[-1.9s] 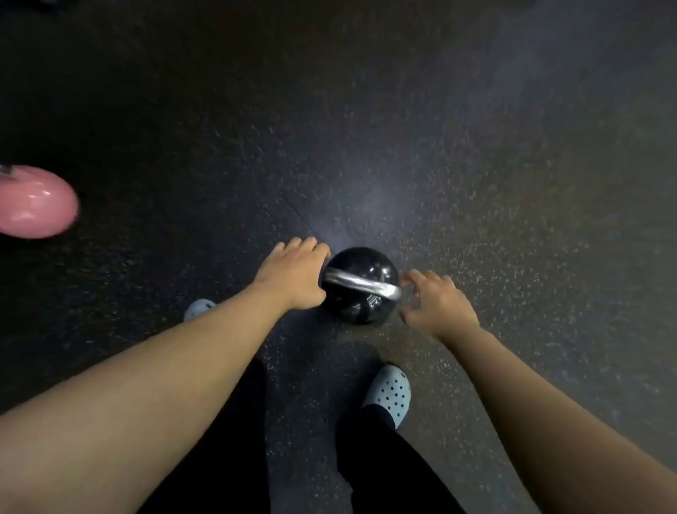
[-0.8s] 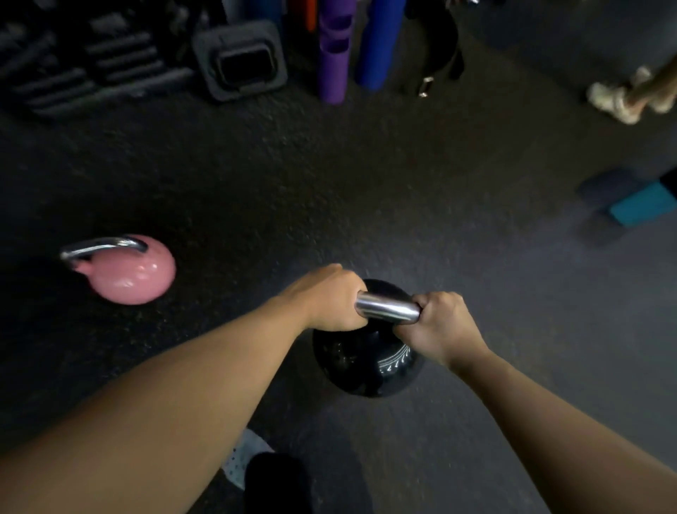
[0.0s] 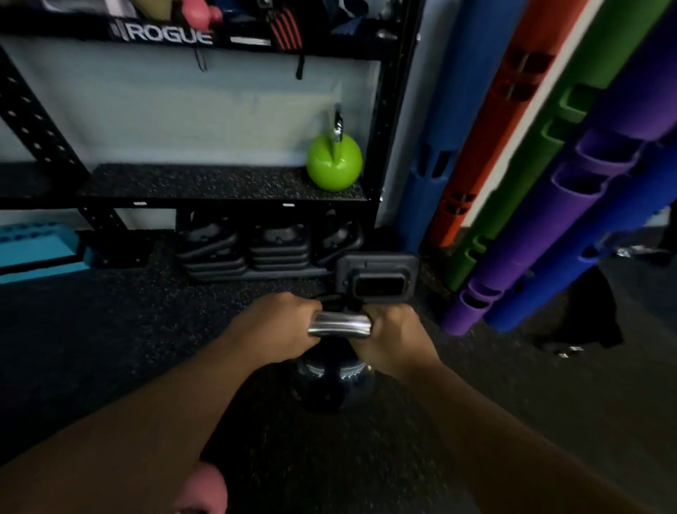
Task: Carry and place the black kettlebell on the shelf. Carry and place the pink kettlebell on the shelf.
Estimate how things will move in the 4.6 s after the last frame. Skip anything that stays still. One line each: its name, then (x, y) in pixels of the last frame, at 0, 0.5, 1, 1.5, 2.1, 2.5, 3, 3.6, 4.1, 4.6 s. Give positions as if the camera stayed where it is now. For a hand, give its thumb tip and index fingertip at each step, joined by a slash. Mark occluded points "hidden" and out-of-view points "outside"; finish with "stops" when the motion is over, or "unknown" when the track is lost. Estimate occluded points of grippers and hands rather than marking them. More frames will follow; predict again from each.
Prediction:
black kettlebell: (333, 364) (277, 220) (268, 165) (271, 167) (281, 159) stops
pink kettlebell: (201, 491) (201, 491) (201, 491) (201, 491) (201, 491) (201, 491) (201, 491) (193, 476) (164, 307) (175, 204)
left hand: (313, 323)/(305, 323) (259, 181)/(259, 177) (250, 128)/(250, 120) (253, 126)/(252, 119) (182, 158)/(179, 140) (37, 341)/(48, 316) outside/(107, 500) (131, 463)/(129, 460) (106, 263)/(99, 259) (118, 145)/(111, 140)
right hand: (353, 323)/(358, 325) (286, 181)/(287, 179) (274, 126)/(275, 125) (275, 125)/(276, 124) (200, 134)/(193, 121) (97, 283)/(89, 274) outside/(168, 497) (159, 445)/(172, 433) (134, 253)/(141, 243) (142, 145)/(143, 141)

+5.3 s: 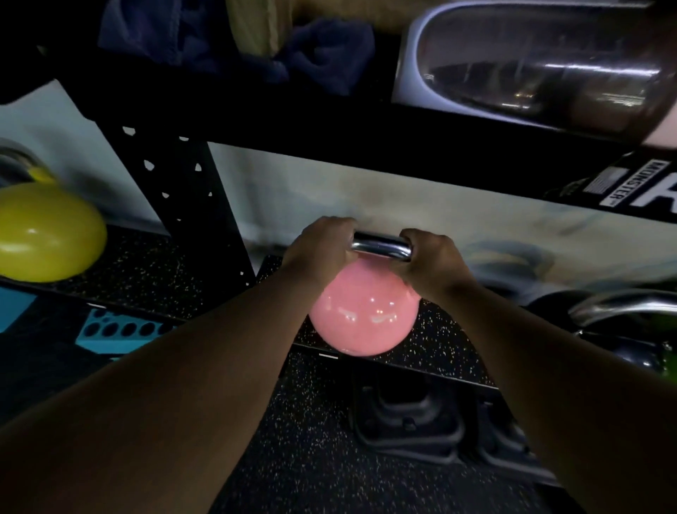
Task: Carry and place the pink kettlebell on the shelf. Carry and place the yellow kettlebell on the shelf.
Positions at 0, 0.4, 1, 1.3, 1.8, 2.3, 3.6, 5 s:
pink kettlebell: (364, 303) (363, 300) (348, 288) stops
yellow kettlebell: outside outside outside outside outside outside outside (127, 246)
left hand: (350, 254)/(351, 245) (353, 243)/(351, 229) (108, 431)/(83, 380) outside unknown
right hand: (392, 261)/(393, 250) (394, 252)/(394, 241) (166, 375)/(137, 336) outside unknown

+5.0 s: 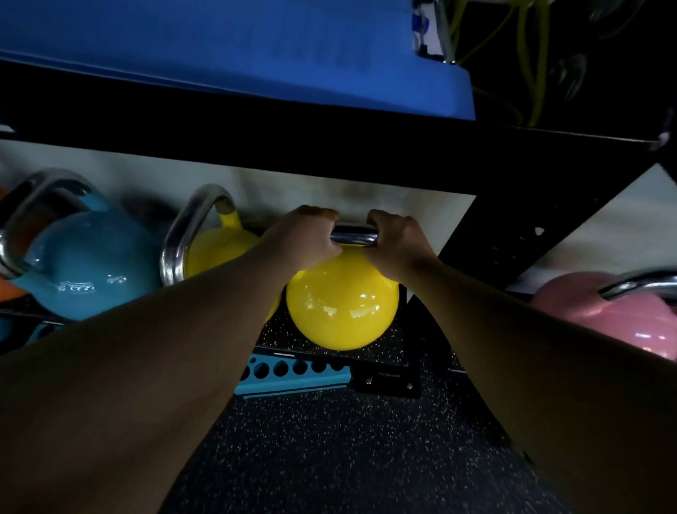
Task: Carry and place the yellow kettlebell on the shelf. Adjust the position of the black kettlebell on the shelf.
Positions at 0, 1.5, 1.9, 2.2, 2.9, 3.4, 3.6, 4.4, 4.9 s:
left hand: (337, 245)/(334, 223) outside outside outside outside outside outside outside outside
right hand: (368, 245)/(365, 229) outside outside outside outside outside outside outside outside

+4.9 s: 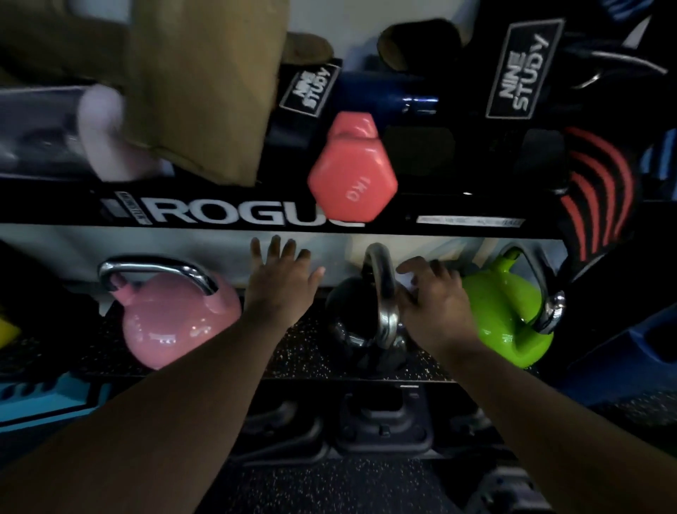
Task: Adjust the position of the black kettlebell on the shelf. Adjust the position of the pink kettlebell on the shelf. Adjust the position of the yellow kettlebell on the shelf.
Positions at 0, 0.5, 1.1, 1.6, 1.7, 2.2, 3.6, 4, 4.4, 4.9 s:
pink kettlebell: (178, 316) (178, 316) (171, 321) (160, 314) (160, 314) (163, 311) (166, 313) (152, 310) stops
left hand: (315, 267)/(297, 254) (147, 257)/(133, 242) (125, 250)/(114, 237) (127, 227)/(155, 239) (126, 226)/(156, 237) (134, 229)/(161, 240) (127, 229)/(153, 246) (20, 326)/(32, 313) outside outside
right hand: (394, 286)/(397, 275) (184, 269)/(198, 254) (139, 266)/(169, 270) (122, 271)/(130, 259) (121, 272)/(129, 258) (112, 268)/(130, 250) (108, 269)/(134, 253) (94, 296)/(119, 274) outside outside

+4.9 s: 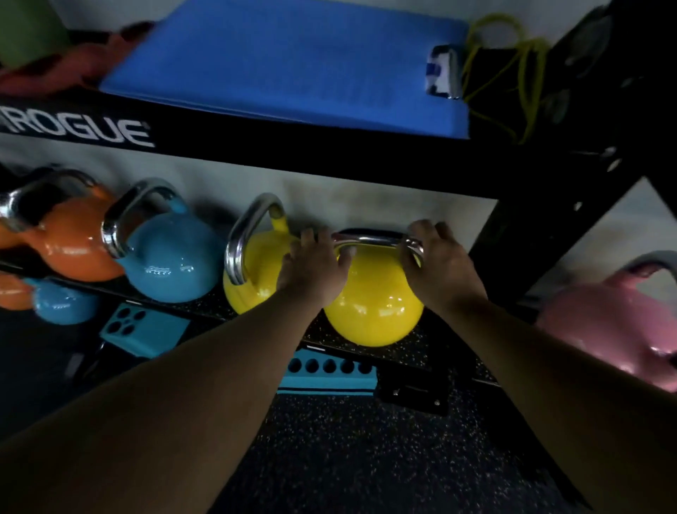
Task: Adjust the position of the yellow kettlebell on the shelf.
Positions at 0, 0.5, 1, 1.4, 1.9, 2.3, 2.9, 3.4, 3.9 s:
yellow kettlebell: (373, 293) (377, 299) (384, 313) (381, 309) (381, 304) stops
left hand: (353, 246)/(327, 231) (371, 229)/(345, 220) (394, 227)/(395, 232) (394, 214)/(405, 228) (386, 218)/(399, 226) (385, 222)/(398, 229) (383, 222)/(393, 224) stops
right hand: (401, 246)/(410, 230) (404, 249)/(407, 255) (421, 272)/(416, 256) (408, 259)/(409, 244) (400, 259)/(400, 245) (395, 261)/(398, 243) stops

